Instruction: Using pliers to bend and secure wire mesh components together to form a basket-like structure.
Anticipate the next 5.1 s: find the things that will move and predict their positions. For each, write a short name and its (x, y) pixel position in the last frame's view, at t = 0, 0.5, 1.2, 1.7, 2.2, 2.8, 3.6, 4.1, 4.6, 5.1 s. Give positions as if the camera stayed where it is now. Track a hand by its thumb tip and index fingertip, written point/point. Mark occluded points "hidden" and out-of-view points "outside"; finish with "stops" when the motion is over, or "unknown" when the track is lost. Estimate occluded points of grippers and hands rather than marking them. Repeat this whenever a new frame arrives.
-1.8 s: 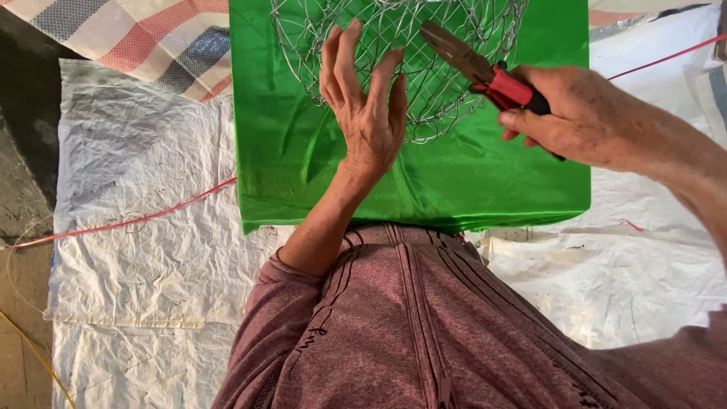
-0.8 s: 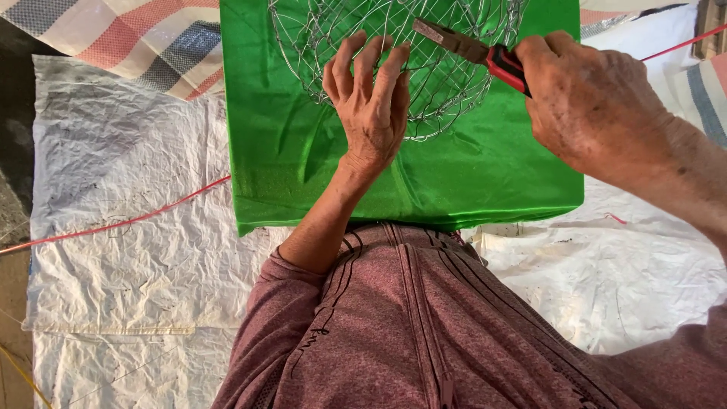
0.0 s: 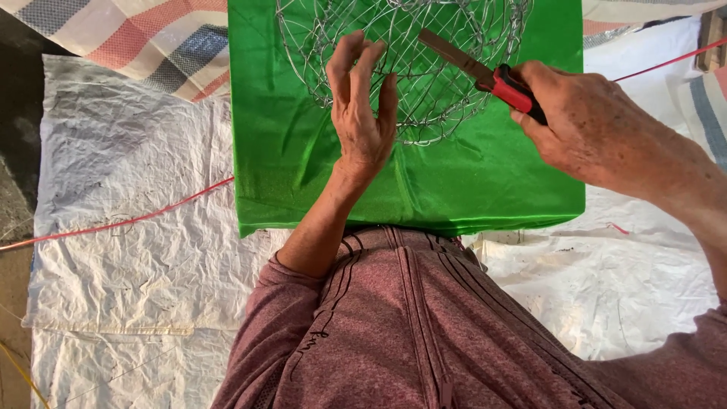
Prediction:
red and black pliers: (492, 81) (500, 58) (492, 52) (477, 58) (488, 97) (417, 126) (395, 111) (386, 117) (430, 145) (460, 145)
wire mesh basket: (404, 53) (410, 52) (406, 50) (398, 50) (400, 60) (391, 56) (387, 45) (390, 49) (381, 56) (392, 52)
left hand: (393, 70)/(383, 44) (405, 60)/(396, 33) (404, 58)/(396, 26) (393, 53)/(382, 23) (370, 76)/(363, 62) (369, 75)/(367, 67) (362, 75)/(347, 92) (365, 74)/(347, 92) (351, 66)/(341, 74) (391, 64)/(380, 55)
right hand: (516, 119)/(529, 103) (545, 91)/(557, 71) (531, 82)/(550, 76) (504, 88)/(517, 75) (503, 138)/(496, 134) (443, 168)/(403, 157) (421, 143)/(383, 136) (399, 148)/(370, 144) (442, 185)/(407, 176) (457, 174)/(469, 157)

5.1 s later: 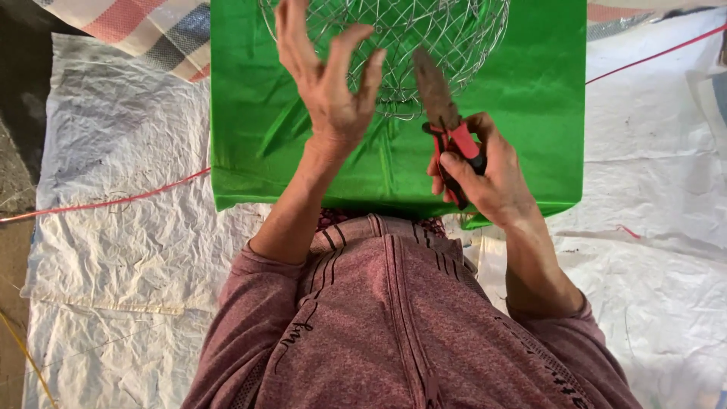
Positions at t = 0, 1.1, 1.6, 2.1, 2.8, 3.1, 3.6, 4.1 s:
red and black pliers: (448, 127) (422, 80) (420, 73) (411, 77) (412, 88) (418, 86) (412, 88) (404, 93)
wire mesh basket: (384, 30) (390, 11) (396, 12) (396, 13) (396, 17) (397, 21) (401, 23) (402, 30)
left hand: (382, 41)/(371, 32) (362, 38)/(361, 27) (368, 32)/(367, 28) (372, 27)/(363, 37) (376, 35)/(367, 21) (375, 35)/(369, 14) (361, 36)/(359, 15) (358, 32)/(363, 7)
right hand: (443, 157)/(456, 140) (446, 113)/(414, 96) (447, 99)/(413, 88) (425, 103)/(408, 106) (436, 111)/(405, 105) (448, 104)/(412, 100) (437, 104)/(415, 112) (422, 120)/(400, 115)

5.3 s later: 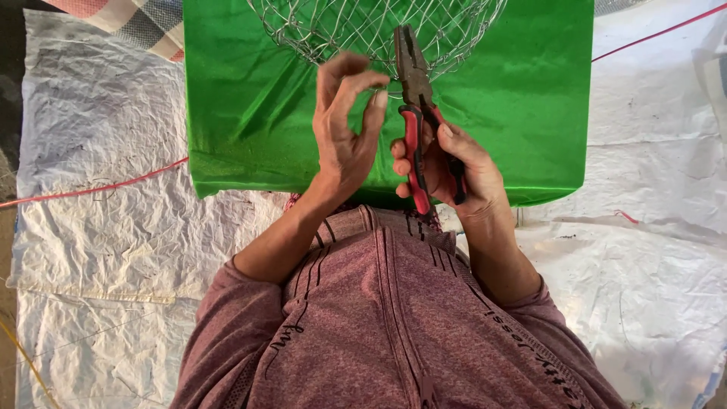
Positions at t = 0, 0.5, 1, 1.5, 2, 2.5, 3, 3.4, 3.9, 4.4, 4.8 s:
red and black pliers: (419, 109) (412, 110) (404, 110) (400, 112) stops
left hand: (384, 94)/(388, 84) (367, 133)/(364, 140) (380, 148)/(382, 181) (362, 151)/(375, 176) (355, 148)/(371, 177) (356, 152)/(368, 181) (359, 152)/(366, 186) (382, 159)/(376, 184) (386, 176)/(377, 199) (391, 169)/(387, 186) (359, 137)/(390, 170)
right hand: (445, 130)/(409, 117) (424, 132)/(406, 128) (405, 128)/(398, 130) (405, 133)/(403, 146) (391, 132)/(392, 163) (389, 137)/(366, 124) (372, 121)/(365, 132) (384, 129)/(361, 133) (387, 125)/(363, 140) (398, 129)/(365, 135) (398, 136)/(356, 132)

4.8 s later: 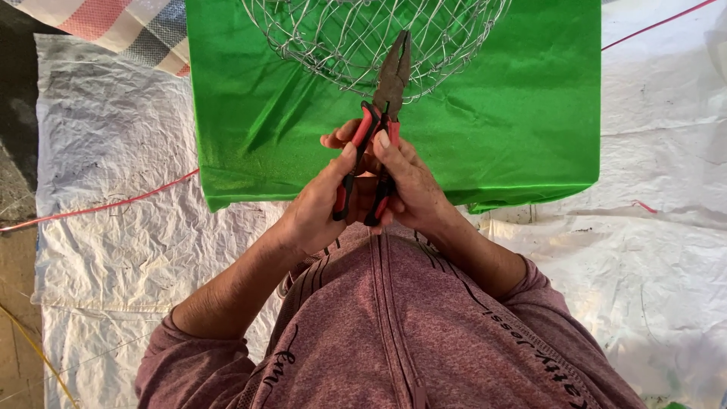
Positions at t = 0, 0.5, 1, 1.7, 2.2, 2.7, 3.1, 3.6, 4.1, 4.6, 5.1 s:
left hand: (345, 140)/(380, 171) (374, 175)/(375, 183) (373, 176)/(369, 185) (373, 178)/(372, 184) (342, 133)/(391, 165) (319, 129)/(393, 163) (321, 130)/(394, 167) (373, 158)/(373, 174) (378, 171)/(393, 166) (368, 167)/(393, 176) (345, 145)/(393, 173)
right hand: (382, 136)/(342, 135) (384, 130)/(346, 120) (378, 129)/(341, 134) (379, 131)/(342, 136) (384, 115)/(348, 134) (398, 153)/(367, 149) (399, 154)/(339, 142) (406, 152)/(331, 134) (397, 159)/(336, 149) (390, 151)/(336, 145) (387, 156)/(343, 151)

